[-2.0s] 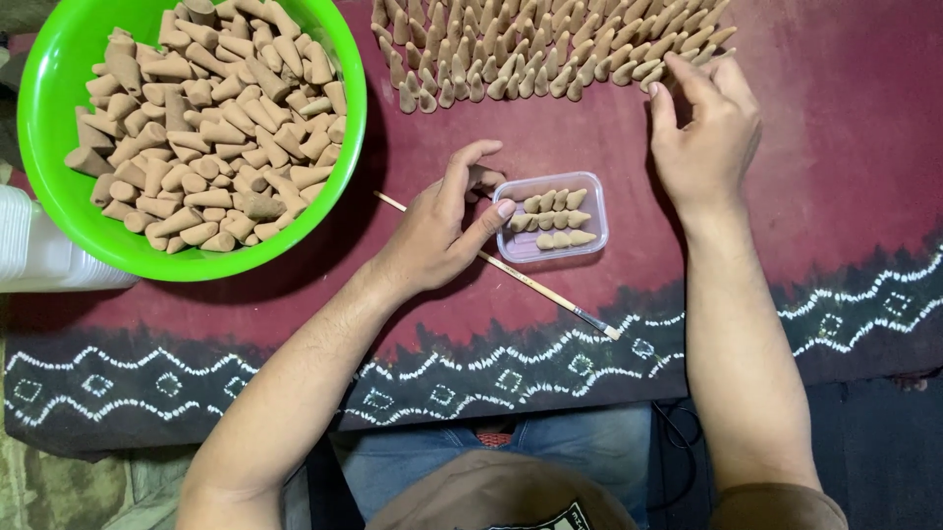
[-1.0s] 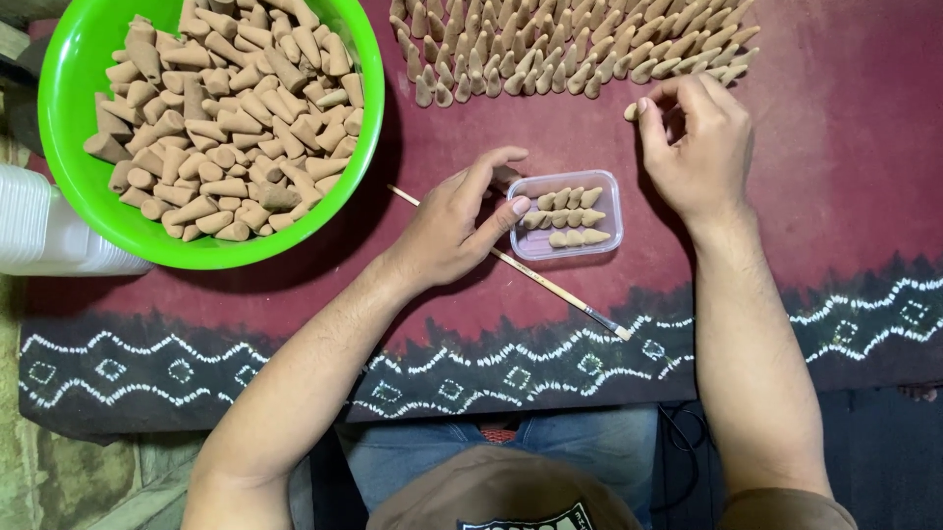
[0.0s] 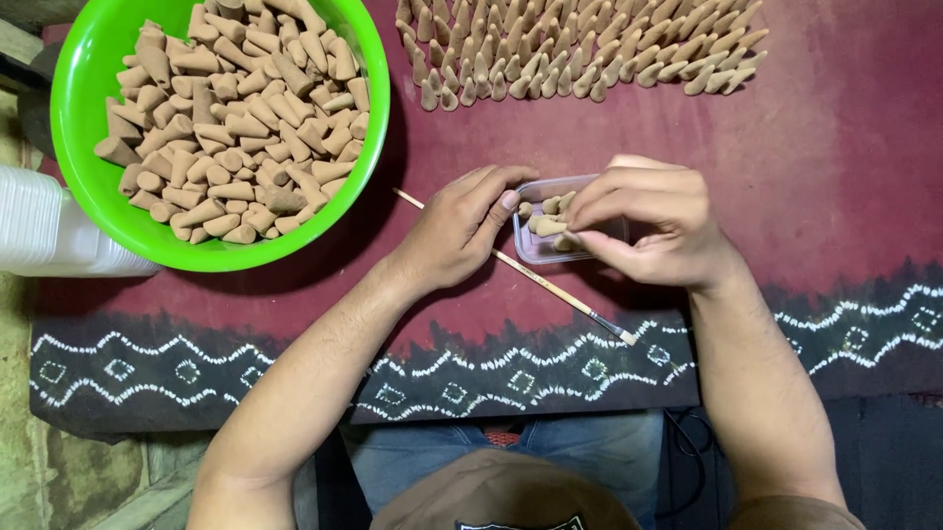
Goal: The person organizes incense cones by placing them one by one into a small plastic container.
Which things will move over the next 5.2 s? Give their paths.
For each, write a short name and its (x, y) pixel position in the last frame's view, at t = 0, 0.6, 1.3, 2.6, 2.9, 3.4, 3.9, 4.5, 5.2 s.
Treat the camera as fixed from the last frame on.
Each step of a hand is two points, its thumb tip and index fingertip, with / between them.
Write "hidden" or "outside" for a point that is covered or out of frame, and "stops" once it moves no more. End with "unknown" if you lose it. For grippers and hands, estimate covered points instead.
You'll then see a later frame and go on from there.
tan incense cone: hidden hidden hidden hidden hidden hidden (633, 87) (616, 146) (531, 244)
left hand: (512, 192)/(539, 173) (511, 194)/(533, 161) (513, 195)/(518, 139) stops
right hand: (564, 226)/(568, 232) (561, 233)/(555, 241) (573, 226)/(556, 245) (595, 210)/(584, 220) (642, 102)/(637, 90) (623, 112)/(617, 56) (642, 101)/(645, 63) (634, 138)/(629, 133) (540, 238)/(533, 233)

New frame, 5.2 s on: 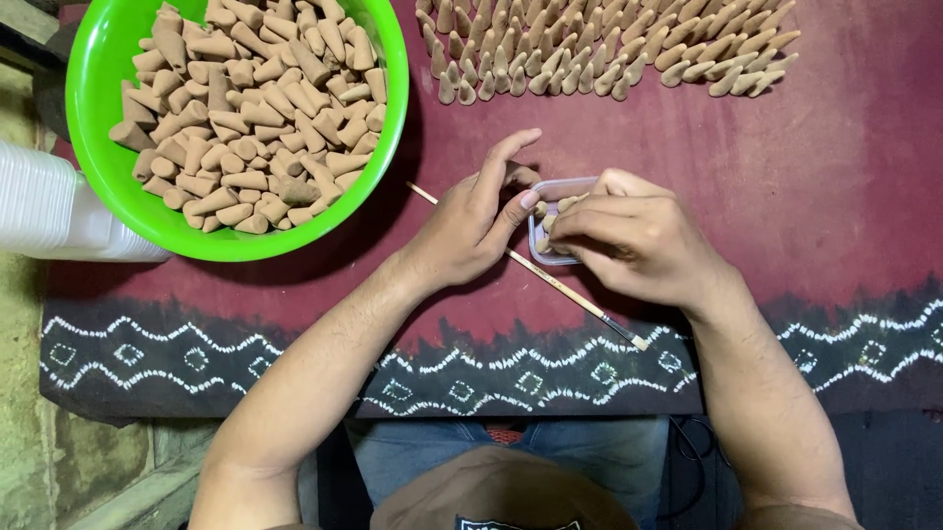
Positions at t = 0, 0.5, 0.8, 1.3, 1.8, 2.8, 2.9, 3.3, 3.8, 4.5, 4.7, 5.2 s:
tan incense cone: hidden hidden hidden hidden hidden hidden hidden hidden (610, 89) (536, 190) (546, 196) (531, 181)
left hand: (535, 194)/(536, 135) (538, 201)/(536, 177) (530, 195)/(530, 186) (518, 189)/(533, 171) (515, 189)/(533, 170) (509, 169)/(516, 158) (507, 172)/(513, 155) (508, 167)/(507, 135) (507, 166)/(503, 126) (531, 199)/(541, 172) (534, 206)/(540, 179) (531, 189)/(522, 165)
right hand: (557, 240)/(550, 235) (573, 216)/(573, 208) (560, 216)/(559, 196) (540, 215)/(537, 204) (543, 205)/(547, 202) (638, 117)/(642, 85) (633, 122)/(634, 80) (611, 95)/(613, 65) (620, 94)/(629, 85) (548, 200)/(558, 188) (574, 200)/(553, 162) (620, 176)/(638, 161)

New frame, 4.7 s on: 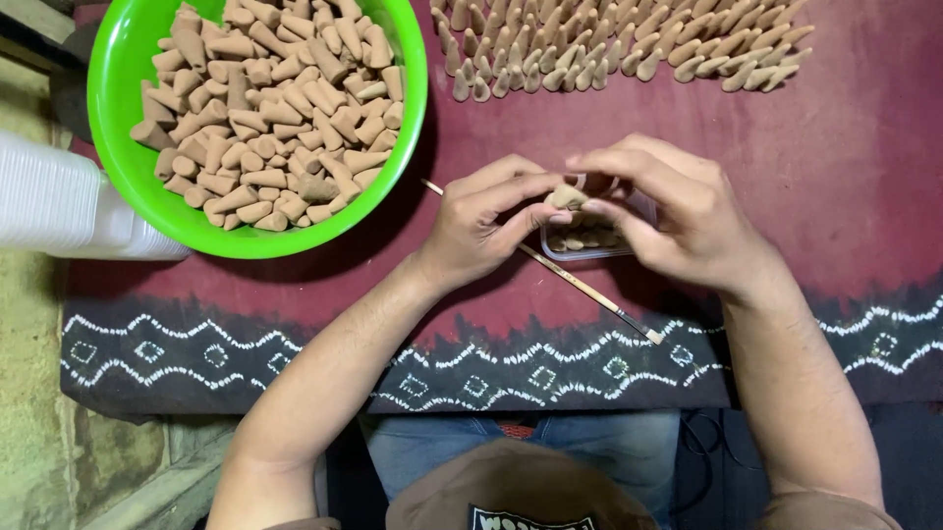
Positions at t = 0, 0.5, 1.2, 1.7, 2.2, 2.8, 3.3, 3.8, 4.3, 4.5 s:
tan incense cone: (567, 196) (554, 181) (560, 183) (561, 186) (580, 202) (632, 193) (618, 187) (610, 188) stops
tan incense cone: hidden (650, 170) (634, 187) (629, 187) hidden hidden hidden hidden (628, 189) (628, 189)
left hand: (556, 206)/(562, 180) (553, 190)/(545, 166) (558, 190)/(544, 179) (560, 192)/(545, 182) (575, 215)/(572, 200) (574, 221)/(574, 205) (554, 188)/(550, 172) stops
right hand: (596, 200)/(577, 163) (639, 176)/(658, 162) (621, 202)/(642, 192) (627, 195)/(635, 190) (595, 231)/(614, 208) (630, 198)/(642, 183) (617, 187)/(630, 187) (616, 189)/(617, 189) (637, 182)/(637, 176) (661, 126)/(658, 106)

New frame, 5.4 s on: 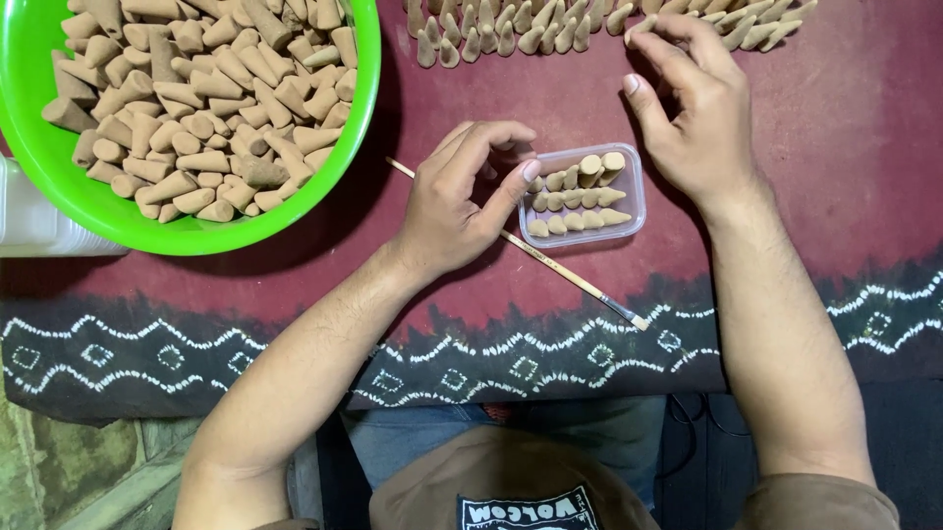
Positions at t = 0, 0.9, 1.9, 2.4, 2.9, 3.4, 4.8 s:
tan incense cone: (639, 31) (567, 188) (564, 199) (563, 198) (562, 196) (565, 196) (581, 161)
left hand: (531, 165)/(530, 141) (563, 208)/(564, 171) (556, 217)/(548, 203) (549, 202)/(547, 194) (544, 195)/(550, 185) (544, 195)/(550, 183) (528, 159)/(536, 149)
right hand: (629, 71)/(631, 32) (580, 188)/(595, 179) (590, 173)/(606, 183) (589, 172)/(598, 172) (585, 171)/(589, 181) (568, 198)/(592, 191) (569, 171)/(592, 160)

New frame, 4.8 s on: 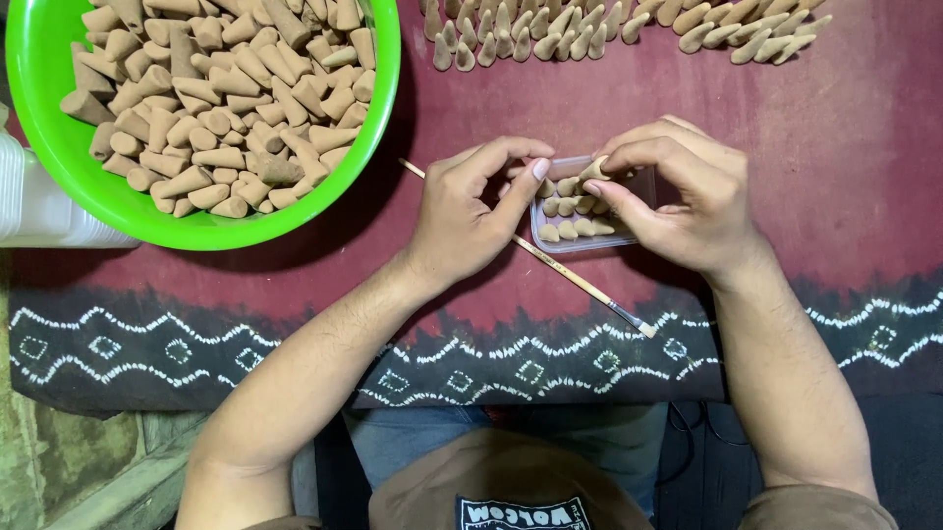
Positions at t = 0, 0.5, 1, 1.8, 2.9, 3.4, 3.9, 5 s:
tan incense cone: (595, 169) (585, 170) (581, 174) stops
left hand: (542, 166)/(550, 156) (543, 170)/(551, 160) (547, 175)/(555, 164) (561, 187)/(568, 173) (555, 191)/(563, 186) (551, 190)/(562, 179) (534, 164)/(541, 155) (531, 154)/(538, 120)
right hand: (582, 179)/(606, 168) (579, 179)/(591, 171) (579, 182)/(588, 176) (581, 184)/(589, 178) (585, 186)/(589, 190) (589, 185)/(585, 187) (669, 98)/(667, 97) (657, 92)/(662, 75)

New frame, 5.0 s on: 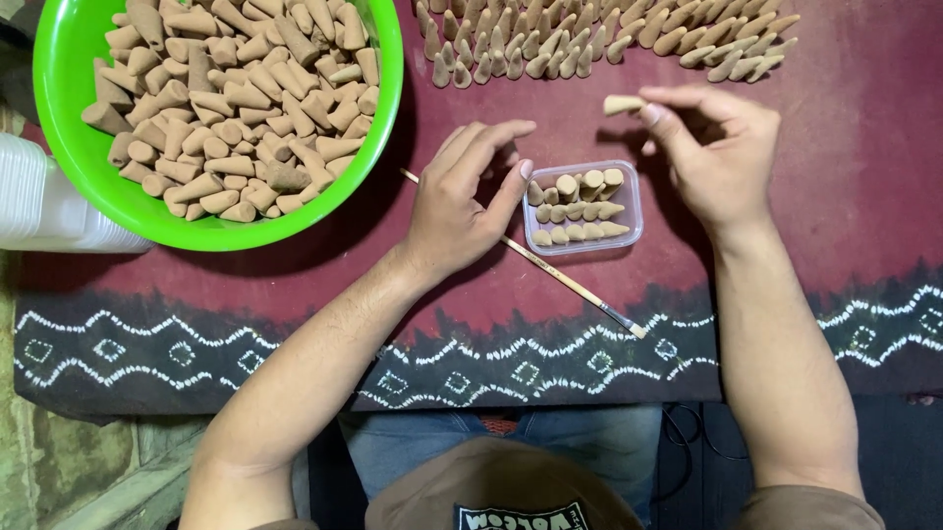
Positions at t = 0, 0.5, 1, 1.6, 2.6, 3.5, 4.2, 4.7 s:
tan incense cone: (623, 105) (564, 202) (567, 205) (572, 189) (573, 190) (734, 66) (671, 75) (638, 136)
left hand: (524, 162)/(530, 130) (564, 218)/(571, 187) (560, 220)/(564, 204) (553, 196)/(557, 170) (556, 198)/(551, 165) (514, 147)/(518, 145) (517, 154)/(520, 147) (521, 160)/(523, 149)
right hand: (640, 106)/(644, 91) (589, 193)/(594, 184) (589, 190)/(595, 191) (588, 192)/(602, 184) (574, 195)/(587, 189) (718, 81)/(729, 65) (673, 74)/(680, 70) (657, 135)/(652, 121)

